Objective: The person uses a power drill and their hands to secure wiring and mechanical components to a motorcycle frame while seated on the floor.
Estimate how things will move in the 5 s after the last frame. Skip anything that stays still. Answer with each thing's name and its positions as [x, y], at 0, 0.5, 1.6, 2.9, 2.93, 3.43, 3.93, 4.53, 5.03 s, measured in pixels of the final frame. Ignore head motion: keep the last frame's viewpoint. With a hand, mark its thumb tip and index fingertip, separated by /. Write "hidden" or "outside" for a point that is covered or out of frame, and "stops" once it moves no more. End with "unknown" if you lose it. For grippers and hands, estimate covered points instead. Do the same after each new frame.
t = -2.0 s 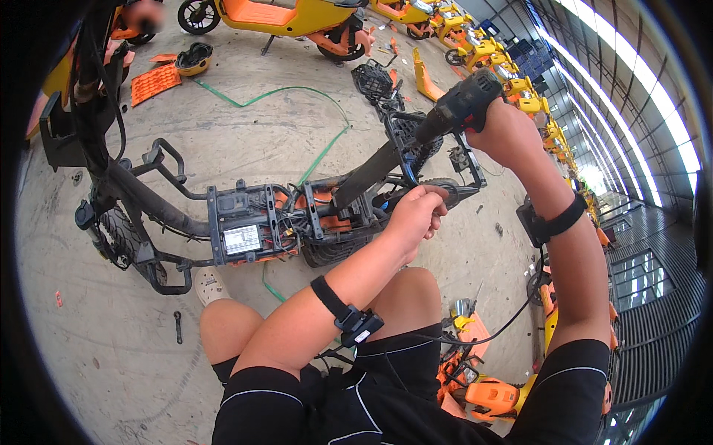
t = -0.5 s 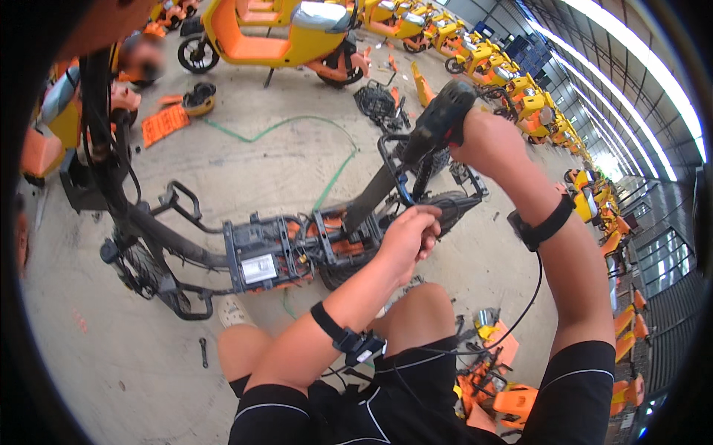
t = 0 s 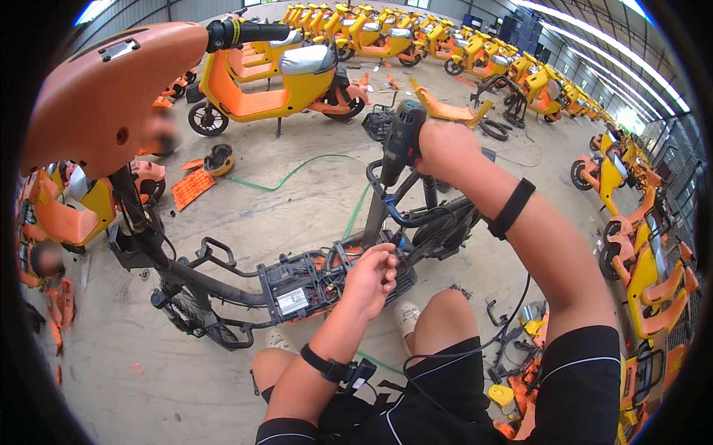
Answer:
blue cordless power drill: [404, 133] [401, 135] [451, 212] [434, 252] [434, 252] [436, 257] [441, 256] [438, 255] [436, 254]
small metal bolt: hidden hidden [349, 266] [354, 263] [355, 264] [353, 267] [352, 259] [352, 262] [361, 252]
left hand: [386, 254]/[392, 248] [361, 276]/[367, 270] [340, 257]/[345, 246] [339, 262]/[352, 259] [339, 262]/[351, 260] [334, 265]/[349, 264] [337, 255]/[356, 256] [340, 258]/[356, 256] [355, 259]/[366, 252]
right hand: [429, 167]/[436, 147] [430, 164]/[435, 142] [441, 237]/[449, 228] [414, 281]/[430, 250] [415, 281]/[430, 251] [417, 278]/[431, 259] [419, 276]/[433, 261] [415, 280]/[429, 263] [418, 277]/[430, 254]

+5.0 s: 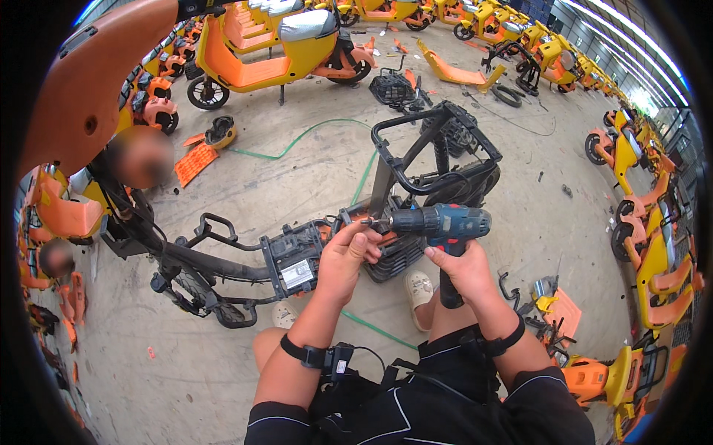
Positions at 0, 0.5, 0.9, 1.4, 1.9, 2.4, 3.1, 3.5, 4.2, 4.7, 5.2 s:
blue cordless power drill: [448, 225] [476, 139] [452, 105] [428, 90] [441, 89] [444, 207] [347, 271] [401, 220] [407, 254] [402, 255] [403, 263]
small metal bolt: [365, 222] [402, 148] [395, 141] [395, 142] hidden hidden hidden hidden [318, 335] hidden hidden
left hand: [358, 231]/[371, 222] [363, 231]/[376, 232] [373, 235]/[383, 235] [375, 235]/[384, 237] [370, 231]/[377, 230] [362, 257]/[362, 250] [353, 263]/[339, 243] [311, 277]/[303, 280] [322, 339]/[317, 339] [332, 346]/[328, 346] [353, 354]/[347, 356]
right hand: [428, 251]/[442, 225] [460, 165]/[474, 152] [451, 135]/[467, 118] [440, 121]/[455, 94] [441, 119]/[461, 99] [427, 221]/[431, 218] [352, 301]/[342, 283] [392, 244]/[393, 247] [405, 277]/[414, 271] [402, 279]/[406, 267] [401, 288]/[406, 277]

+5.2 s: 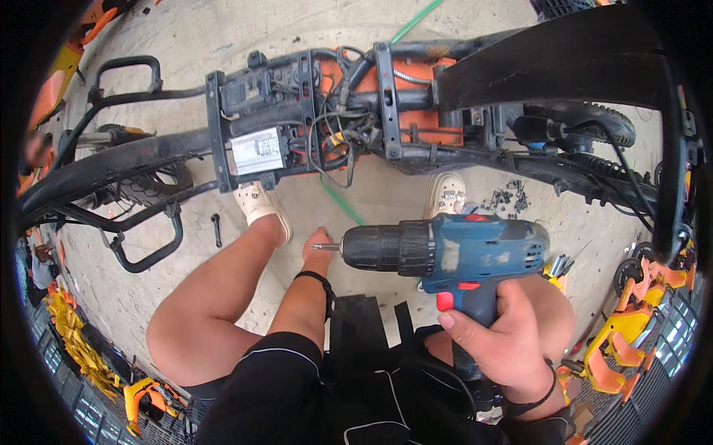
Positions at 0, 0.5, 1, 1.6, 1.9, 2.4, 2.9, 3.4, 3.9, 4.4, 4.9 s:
blue cordless power drill: [468, 251] [445, 232] [574, 306] [686, 301] hidden hidden hidden hidden hidden hidden hidden
small metal bolt: hidden hidden hidden [608, 77] [634, 32] [614, 3] hidden outside hidden hidden hidden
left hand: [330, 240]/[322, 238] [374, 225]/[372, 231] [324, 233]/[361, 210] [603, 73]/[591, 73] [638, 64]/[605, 8] [614, 37]/outside unknown
right hand: [440, 319]/[459, 283] [405, 310]/[431, 257] [510, 351]/[540, 292] [645, 335]/[681, 272] unknown

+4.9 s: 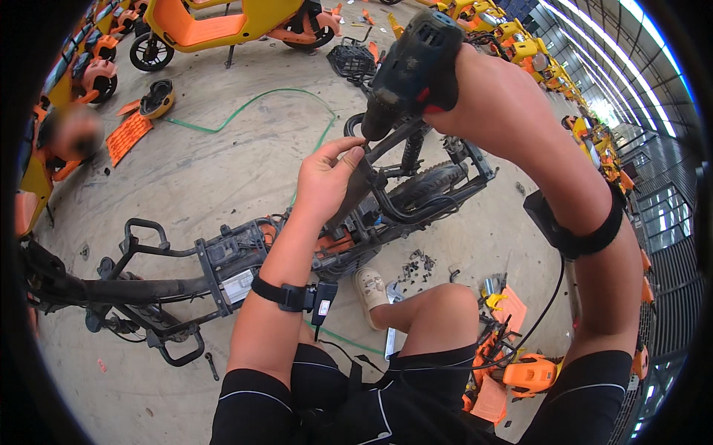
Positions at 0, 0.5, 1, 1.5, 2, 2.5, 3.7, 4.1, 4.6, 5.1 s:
blue cordless power drill: [414, 67] [409, 65] [411, 66] [414, 69] [413, 67] [412, 68] [423, 75] [421, 76] [390, 92] [429, 101]
left hand: [360, 151]/[362, 142] [352, 152]/[360, 145] [321, 145]/[327, 133] [335, 147]/[343, 136] [339, 149]/[347, 139] [343, 154]/[351, 145] [331, 152]/[336, 142] [326, 152]/[331, 143] [309, 158]/[313, 148] [304, 173]/[307, 162]
right hand: [442, 114]/[462, 73] [446, 110]/[455, 72] [447, 102]/[457, 68] [451, 103]/[459, 71] [444, 104]/[462, 79] [442, 105]/[459, 78] [447, 111]/[467, 83] [447, 112]/[462, 82] [411, 89]/[395, 52] [443, 107]/[438, 69]

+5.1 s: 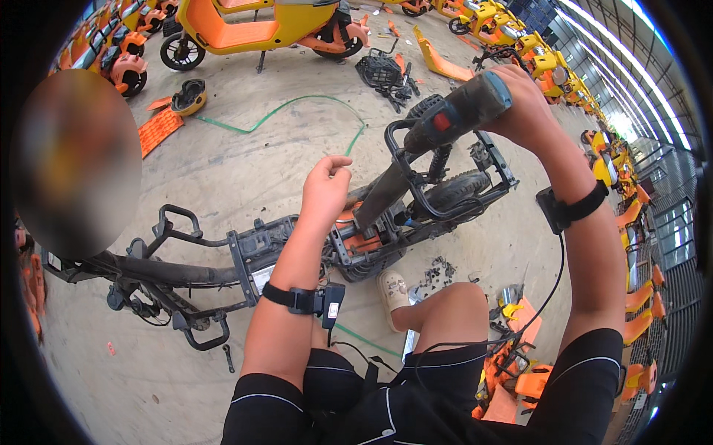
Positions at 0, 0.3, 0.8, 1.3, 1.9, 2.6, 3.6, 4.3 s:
blue cordless power drill: [462, 111] [454, 97] [447, 82] [445, 83] [452, 64] [498, 259] [496, 281] [505, 279]
left hand: [344, 171]/[347, 162] [329, 182]/[331, 172] [322, 190]/[325, 181] [316, 194]/[318, 183] [324, 192]/[327, 183] [396, 228]/[398, 227] [428, 250]/[430, 247] [436, 260]/[435, 256]
right hand: [474, 117]/[471, 84] [466, 113]/[462, 80] [471, 112]/[476, 91] [470, 113]/[476, 95] [465, 90]/[466, 61] [491, 273]/[480, 282] [482, 302]/[476, 293] [492, 304]/[495, 287]

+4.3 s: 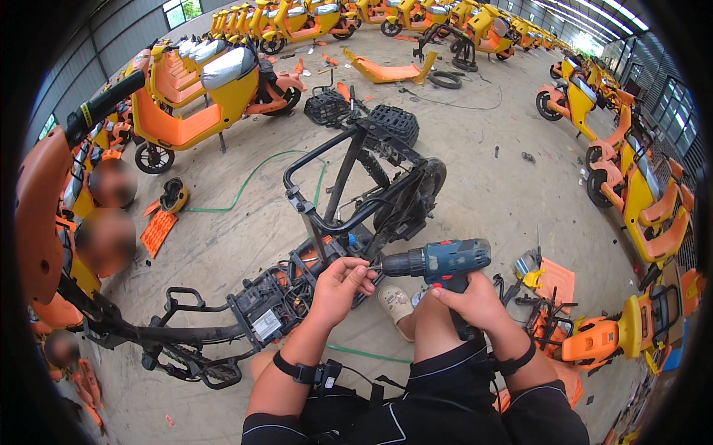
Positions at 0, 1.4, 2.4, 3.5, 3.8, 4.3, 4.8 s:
blue cordless power drill: [448, 261] [444, 99] [431, 116] [429, 109] stops
small metal bolt: [371, 268] [413, 151] [413, 150] [413, 156] stops
left hand: [363, 268]/[367, 264] [416, 153]/[410, 148] [411, 153]/[409, 149] [410, 153]/[408, 149] [409, 152]/[407, 149] [410, 151]/[407, 147] [404, 145]/[402, 143]
right hand: [437, 293]/[443, 273] [467, 122]/[468, 101] [460, 120]/[467, 106] [462, 116]/[467, 108] [465, 118]/[467, 111] [466, 119]/[470, 111] [463, 119]/[464, 107]

